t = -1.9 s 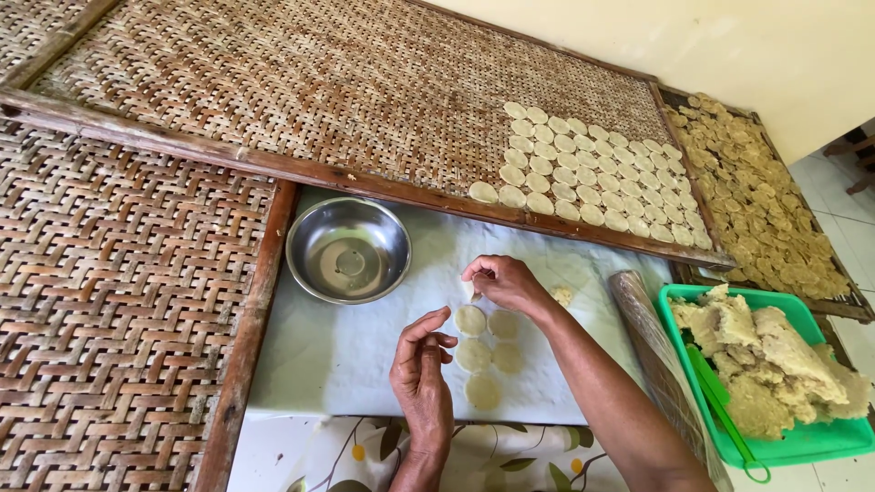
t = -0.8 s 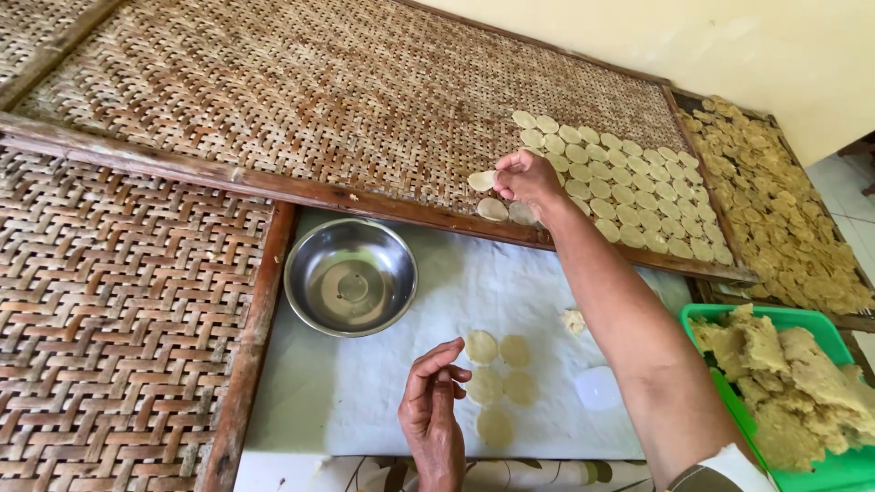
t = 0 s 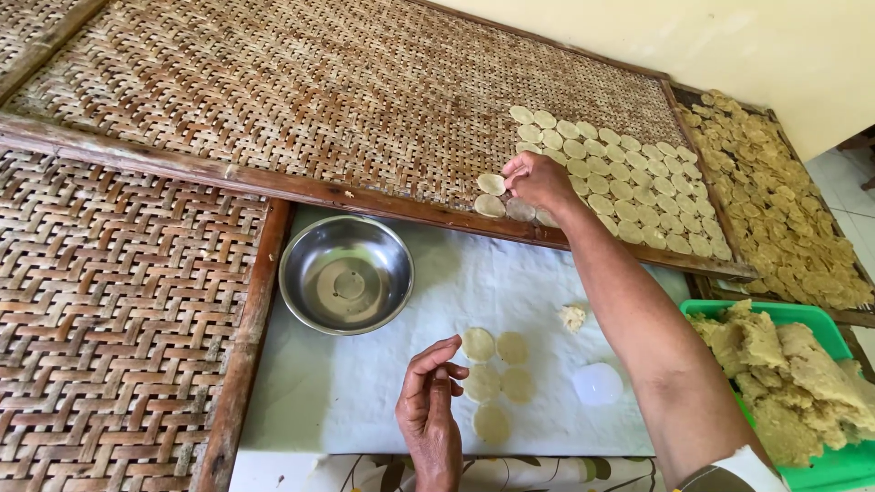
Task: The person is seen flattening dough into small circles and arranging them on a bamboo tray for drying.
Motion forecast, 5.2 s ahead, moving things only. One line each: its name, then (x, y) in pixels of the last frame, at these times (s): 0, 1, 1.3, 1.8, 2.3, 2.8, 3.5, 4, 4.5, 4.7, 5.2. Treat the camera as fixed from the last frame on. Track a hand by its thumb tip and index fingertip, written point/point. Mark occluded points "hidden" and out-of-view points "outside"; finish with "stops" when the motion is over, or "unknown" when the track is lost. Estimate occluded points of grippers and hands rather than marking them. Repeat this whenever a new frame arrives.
flat dough circle: (477, 343) (477, 343) (479, 343) (482, 343) (474, 340) (479, 342) (493, 340) (489, 166) (489, 162) (494, 163) (500, 166)
left hand: (440, 371)/(452, 349) (427, 369)/(434, 354) (430, 378)/(438, 359) (433, 383)/(440, 362) (435, 380)/(442, 358) (434, 377)/(442, 358) (433, 380)/(441, 355) (436, 377)/(447, 360) stops
right hand: (515, 184)/(506, 173) (488, 267)/(490, 259) (463, 355)/(475, 340) (490, 340)/(482, 325) (464, 353)/(470, 332) (483, 340)/(475, 328) (486, 336)/(481, 324) (493, 156)/(491, 147) (506, 159)/(506, 149) (511, 163)/(511, 153) (521, 166)/(513, 156)

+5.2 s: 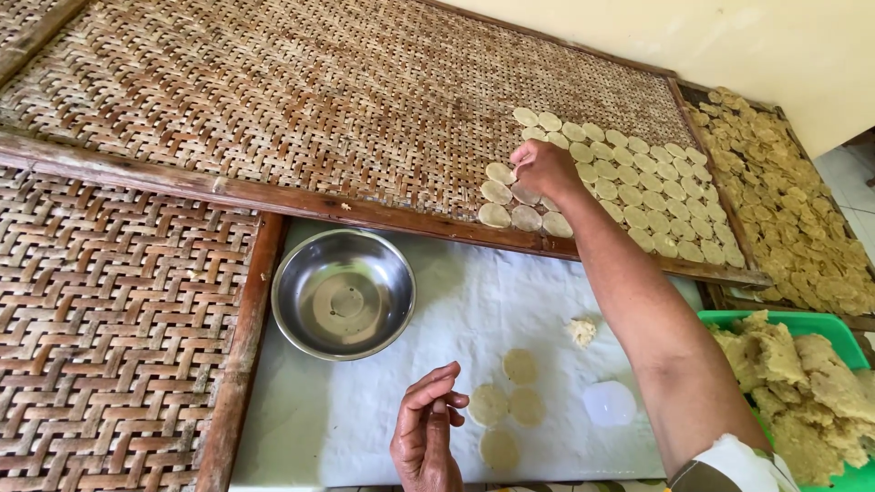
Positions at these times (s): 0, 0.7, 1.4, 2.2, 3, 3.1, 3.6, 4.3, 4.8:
flat dough circle: (520, 365) (520, 365) (529, 374) (531, 310) (508, 156) stops
left hand: (437, 400)/(447, 384) (430, 414)/(438, 395) (433, 432)/(445, 408) (436, 417)/(447, 396) (437, 421)/(450, 406) (436, 421)/(449, 406) (437, 420)/(449, 405) (434, 430)/(442, 412) (432, 448)/(441, 426)
right hand: (521, 175)/(514, 164) (516, 289)/(515, 281) (529, 376)/(521, 358) (543, 297)/(534, 279) (523, 153)/(523, 142) (526, 155)/(526, 144) (541, 165)/(526, 149) (522, 296)/(523, 282) (485, 437)/(500, 416)

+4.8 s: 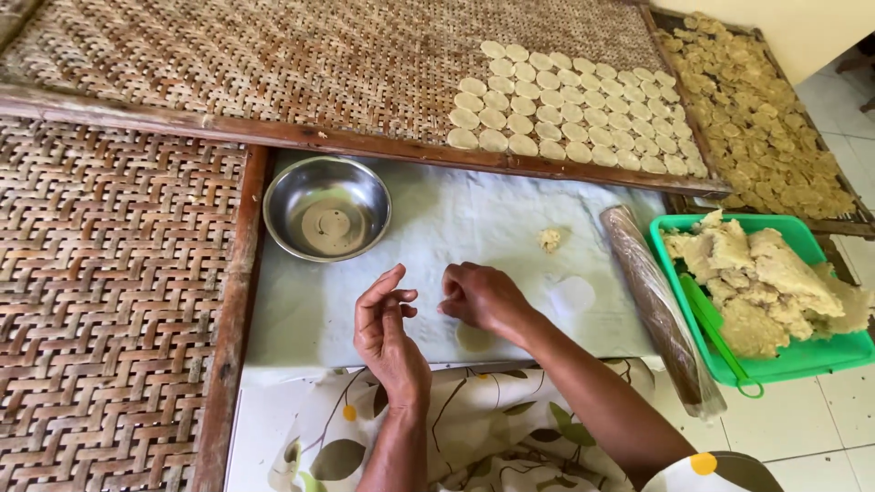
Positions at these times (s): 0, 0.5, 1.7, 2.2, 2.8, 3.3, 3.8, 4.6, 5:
flat dough circle: (456, 292) (459, 288) (496, 222) (485, 65) (466, 61) (459, 59) (465, 59) (464, 63) (456, 63)
left hand: (389, 298)/(394, 279) (391, 299)/(394, 279) (401, 297)/(404, 271) (404, 303)/(409, 289) (402, 328)/(405, 312) stops
right hand: (442, 309)/(454, 293) (463, 298)/(453, 287) (510, 208)/(497, 208) (504, 59)/(492, 49) (482, 54)/(478, 50) (478, 53)/(473, 50) (482, 50)/(479, 49) (481, 54)/(480, 57) (474, 58)/(473, 58)

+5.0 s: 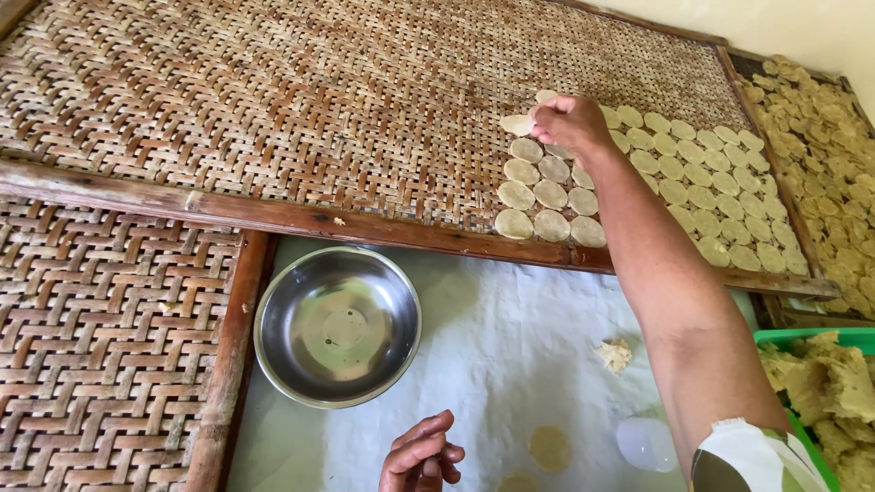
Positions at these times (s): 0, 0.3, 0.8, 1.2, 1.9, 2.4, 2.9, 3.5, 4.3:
left hand: (426, 467)/(435, 448) (428, 473)/(436, 449) (428, 474)/(438, 452) (429, 474)/(438, 454) (433, 470)/(440, 454) (431, 473)/(440, 453) (429, 475)/(441, 451) (419, 468)/(424, 447) outside/(420, 475)
right hand: (537, 114)/(535, 112) (545, 122)/(545, 123) (537, 131)/(537, 127) (540, 131)/(536, 127) (543, 135)/(540, 131) (550, 131)/(541, 129) (549, 134)/(549, 126) (571, 133)/(563, 131) (529, 470)/(545, 455)

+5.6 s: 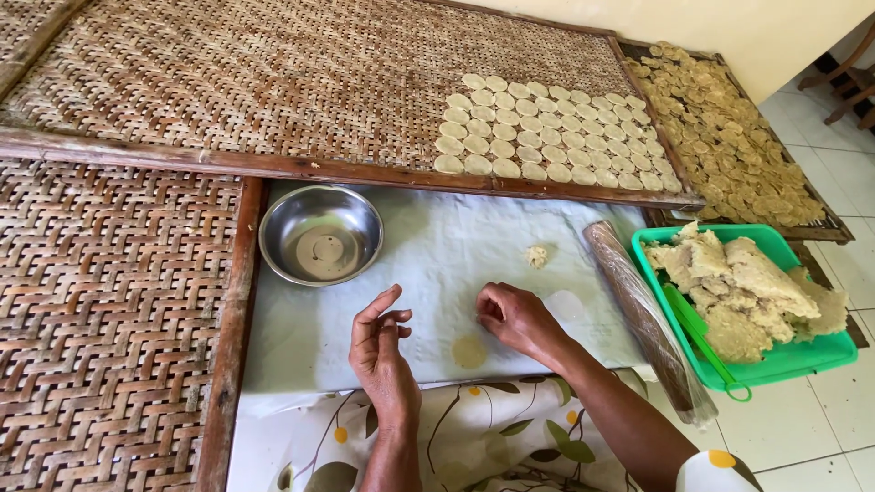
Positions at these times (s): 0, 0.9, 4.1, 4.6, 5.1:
flat dough circle: (488, 313) (487, 312) (445, 77) (453, 83) (453, 83)
left hand: (387, 323)/(392, 295) (387, 321)/(391, 293) (409, 368)/(417, 368) (407, 365)/(407, 352) (392, 334)/(386, 328)
right hand: (479, 320)/(484, 311) (479, 318)/(479, 312) (470, 80)/(460, 75) (485, 82)/(469, 74) (535, 179)/(534, 177)

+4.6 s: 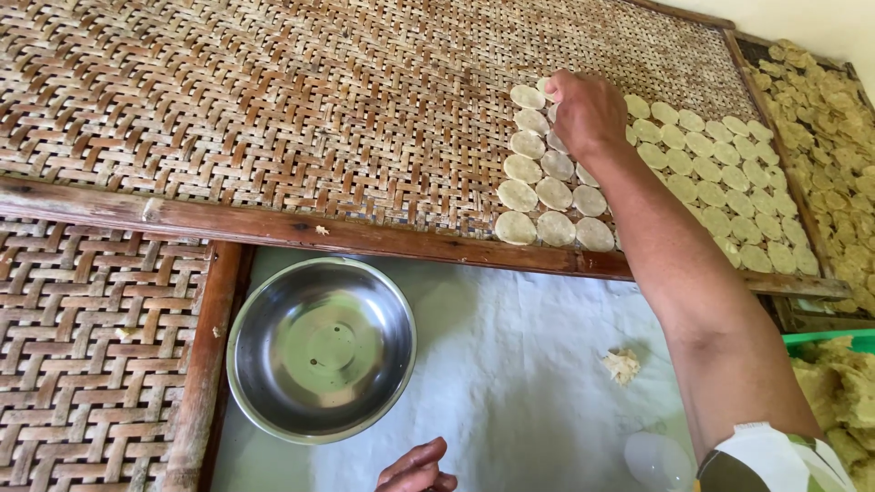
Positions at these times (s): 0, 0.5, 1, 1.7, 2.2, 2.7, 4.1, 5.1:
flat dough circle: outside outside outside outside outside outside outside (584, 322)
left hand: (427, 467)/(428, 447) (416, 472)/(409, 459) (421, 478)/(417, 472) outside outside/(428, 484) outside/(427, 473) (423, 488)/(427, 471) outside/(443, 472)
right hand: (574, 108)/(552, 94) (639, 273)/(635, 265) outside/(602, 486) outside outside outside outside (595, 324)/(595, 311)

